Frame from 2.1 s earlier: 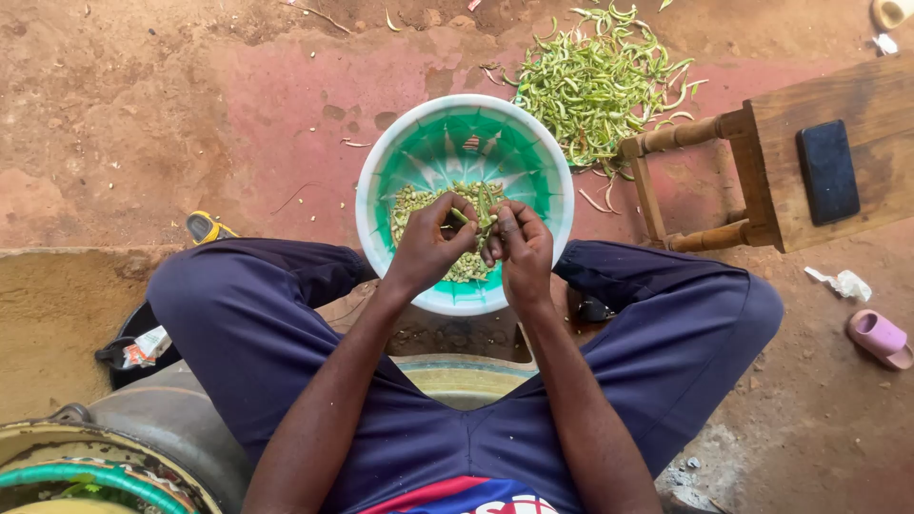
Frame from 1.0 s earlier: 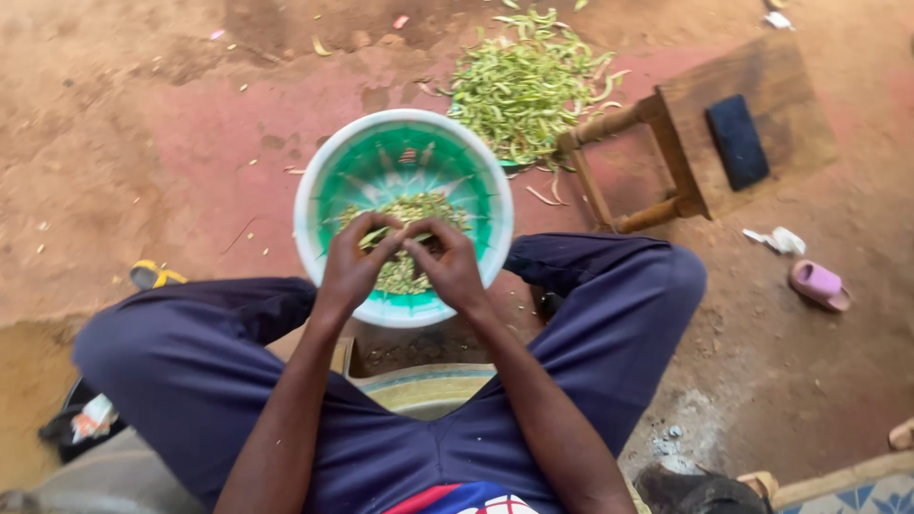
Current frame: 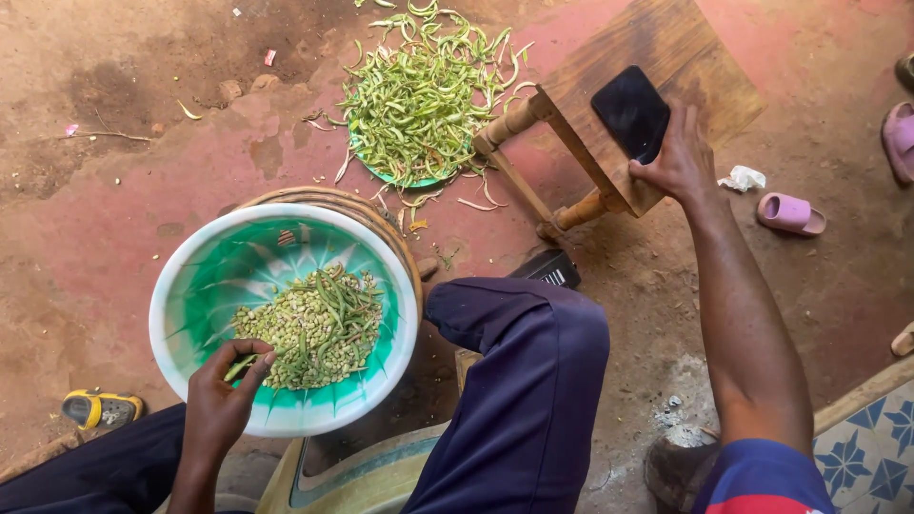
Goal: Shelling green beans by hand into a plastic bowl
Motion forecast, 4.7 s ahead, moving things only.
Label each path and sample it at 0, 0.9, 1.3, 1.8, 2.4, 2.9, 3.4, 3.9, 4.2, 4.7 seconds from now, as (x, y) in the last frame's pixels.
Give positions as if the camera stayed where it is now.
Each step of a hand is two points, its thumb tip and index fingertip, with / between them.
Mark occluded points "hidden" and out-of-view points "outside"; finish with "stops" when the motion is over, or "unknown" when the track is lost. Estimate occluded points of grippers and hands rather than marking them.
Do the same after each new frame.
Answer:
black smartphone: (634, 114) (635, 116) (634, 116) (632, 115) (626, 116) (626, 118) (626, 115) (520, 225) stops
green bean pod: (241, 366) (247, 364) (248, 366) (246, 367) (245, 369) (247, 369) (242, 374) (223, 379) (206, 410) (231, 395)
left hand: (271, 356)/(269, 354) (274, 357)/(273, 355) (274, 357)/(273, 357) (275, 357)/(274, 356) (275, 358)/(273, 358) (274, 359)/(272, 358) (268, 360)/(269, 362) (251, 361)/(255, 362) (214, 404)/(210, 397) (224, 398)/(230, 392)
right hand: (632, 166)/(665, 106) (632, 163)/(667, 97) (631, 165)/(665, 97) (629, 163)/(661, 97) (625, 164)/(657, 97) (628, 165)/(652, 102) (630, 160)/(653, 102) (393, 272)/(376, 254) (231, 405)/(216, 389) (250, 391)/(248, 379)

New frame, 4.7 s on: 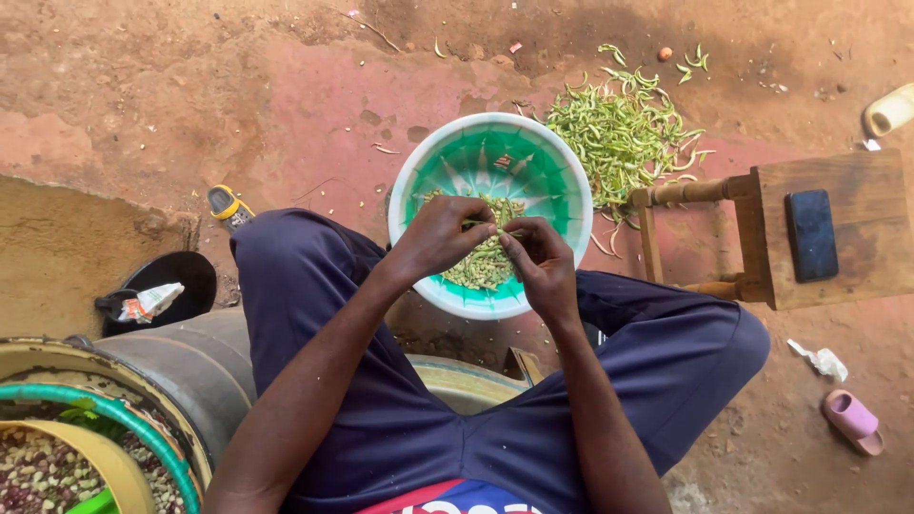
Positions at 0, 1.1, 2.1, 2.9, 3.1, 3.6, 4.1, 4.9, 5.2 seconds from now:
green bean pod: (493, 230) (497, 223) (503, 226) (499, 212) (500, 216) (501, 216) (498, 222) (509, 218) (507, 218)
left hand: (497, 227)/(494, 227) (500, 216)/(500, 230) (509, 216)/(507, 228) (491, 209)/(499, 212) (503, 219)/(501, 211) (499, 204)/(496, 211) (498, 208)/(500, 214) (509, 210)/(510, 216) (511, 216)/(513, 216)
right hand: (504, 236)/(506, 228) (511, 223)/(499, 231) (507, 227)/(505, 234) (504, 223)/(505, 209) (515, 215)/(512, 219) (513, 220)/(508, 222) (507, 225)/(499, 228) (515, 219)/(512, 221) (521, 216)/(513, 224)

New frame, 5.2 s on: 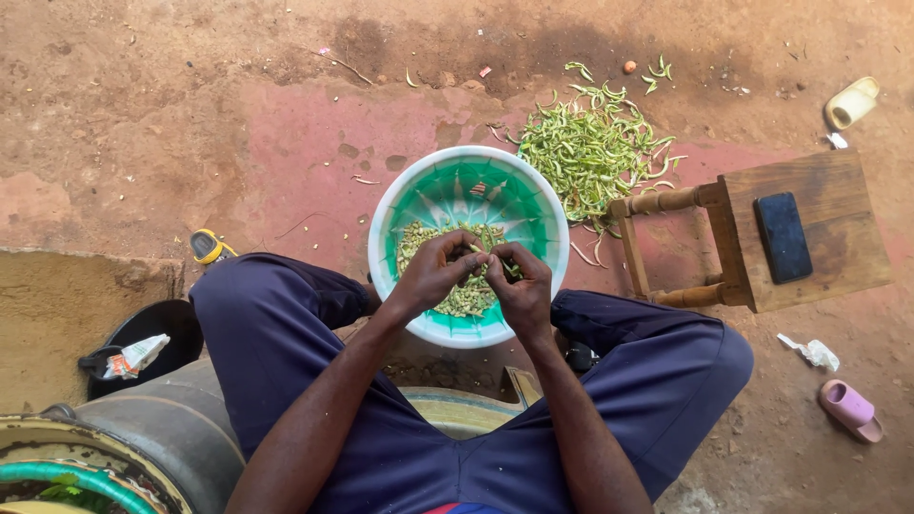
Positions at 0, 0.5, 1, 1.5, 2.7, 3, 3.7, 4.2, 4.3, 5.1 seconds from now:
green bean pod: (481, 254) (475, 254) (477, 253) (478, 255) (508, 255) (498, 250) (520, 254) (484, 257) (483, 254) hidden
left hand: (484, 252)/(487, 251) (469, 250)/(481, 253) (474, 239)/(483, 247) (467, 237)/(471, 259) (467, 247)/(479, 235) (462, 254)/(474, 230) (461, 231)/(472, 226) (463, 245)/(479, 228) (464, 243)/(479, 231) (448, 281)/(445, 267)
right hand: (494, 251)/(487, 260) (477, 258)/(476, 269) (477, 257)/(478, 270) (474, 263)/(472, 275) (507, 254)/(508, 252) (507, 259)/(505, 235) (513, 244)/(516, 228) (466, 261)/(470, 246) (479, 252)/(476, 244) (525, 310)/(510, 300)

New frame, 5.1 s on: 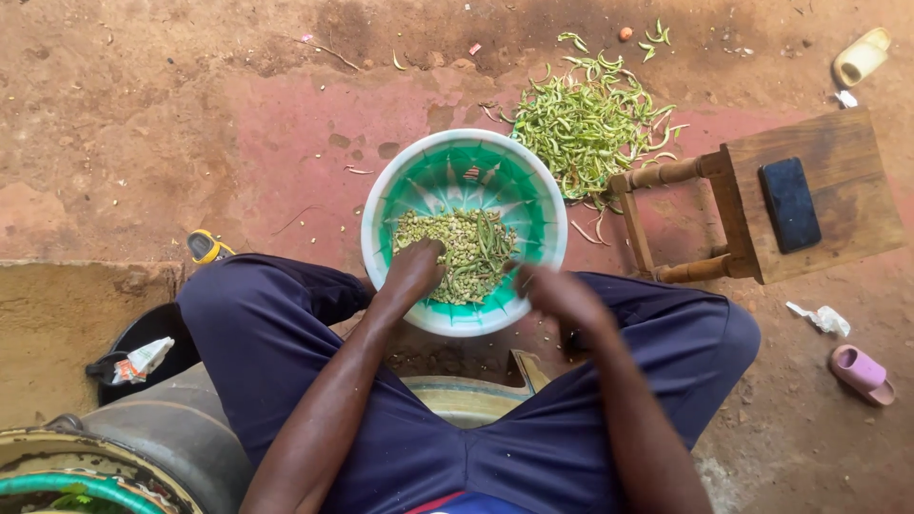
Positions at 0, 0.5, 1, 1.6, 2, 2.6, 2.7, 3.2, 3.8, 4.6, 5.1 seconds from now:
left hand: (446, 269)/(441, 255) (437, 258)/(434, 251) (455, 253)/(450, 240) (465, 262)/(458, 232) (465, 267)/(463, 246) (457, 253)/(455, 249) (459, 251)/(457, 249) (466, 251)/(464, 244) (460, 255)/(465, 248) (463, 235)/(465, 233) (473, 232)/(477, 233)
right hand: (524, 294)/(509, 285) (476, 256)/(505, 223) (467, 252)/(465, 234) (476, 249)/(475, 234) (478, 256)/(484, 234) (479, 254)/(480, 236) (467, 257)/(468, 243) (467, 260)/(463, 254) (461, 261)/(459, 260) (469, 241)/(463, 246) (478, 240)/(475, 243)

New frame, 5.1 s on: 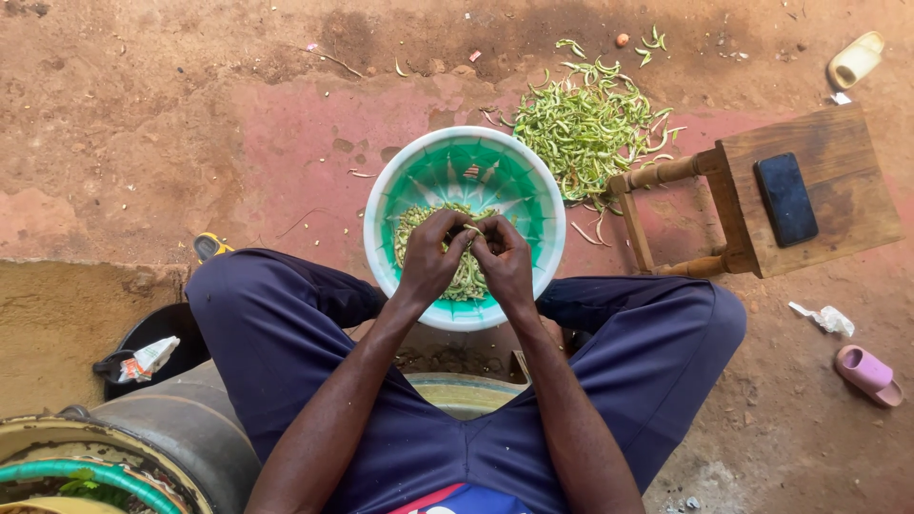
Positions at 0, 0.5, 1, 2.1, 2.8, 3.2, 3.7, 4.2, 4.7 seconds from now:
left hand: (472, 223)/(476, 224) (471, 223)/(467, 225) (476, 237)/(481, 237) (474, 233)/(467, 248) (472, 228)/(465, 231) (453, 224)/(448, 230) (441, 223)/(429, 226) (445, 268)/(440, 248) (428, 228)/(439, 220)
right hand: (478, 233)/(475, 235) (471, 231)/(470, 234) (492, 225)/(491, 220) (474, 227)/(470, 228) (482, 226)/(480, 224) (450, 246)/(452, 225) (540, 199)/(539, 186) (458, 283)/(470, 261) (481, 252)/(472, 237)

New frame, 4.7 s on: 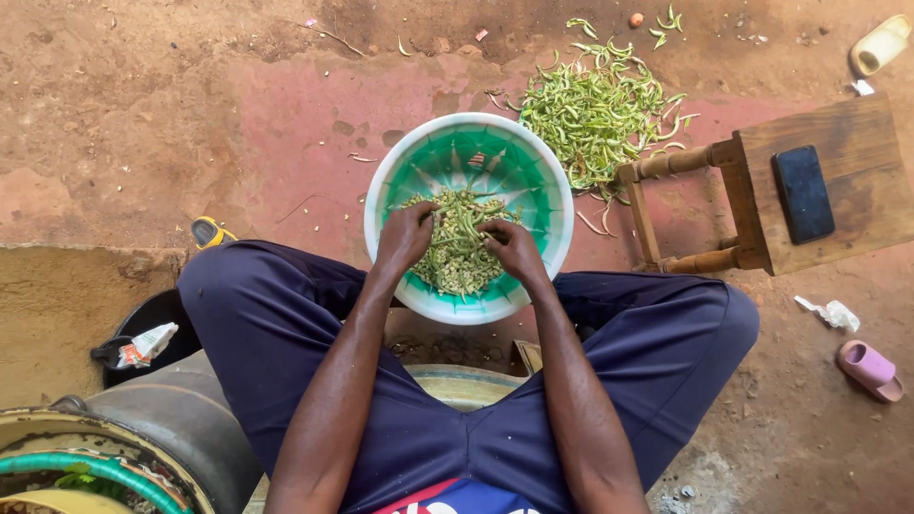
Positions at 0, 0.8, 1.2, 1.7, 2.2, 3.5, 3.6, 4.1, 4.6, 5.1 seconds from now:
green bean pod: hidden (466, 218) (460, 222) (462, 244) (469, 240) (464, 231) (463, 232) stops
left hand: (429, 217)/(441, 209) (467, 221)/(459, 210) (469, 227)/(468, 221) (470, 249)/(471, 244) (472, 241)/(472, 239) (478, 231)/(476, 227) (478, 232)/(475, 228) (477, 232)/(475, 229) (473, 230)/(467, 235) (475, 236)/(474, 239)
right hand: (484, 242)/(475, 227) (474, 221)/(473, 218) (477, 234)/(466, 239) (469, 253)/(463, 269) (476, 250)/(469, 266) (482, 238)/(474, 235) (479, 238)/(473, 235) (480, 239)/(471, 239) (473, 247)/(468, 247) (479, 243)/(472, 249)

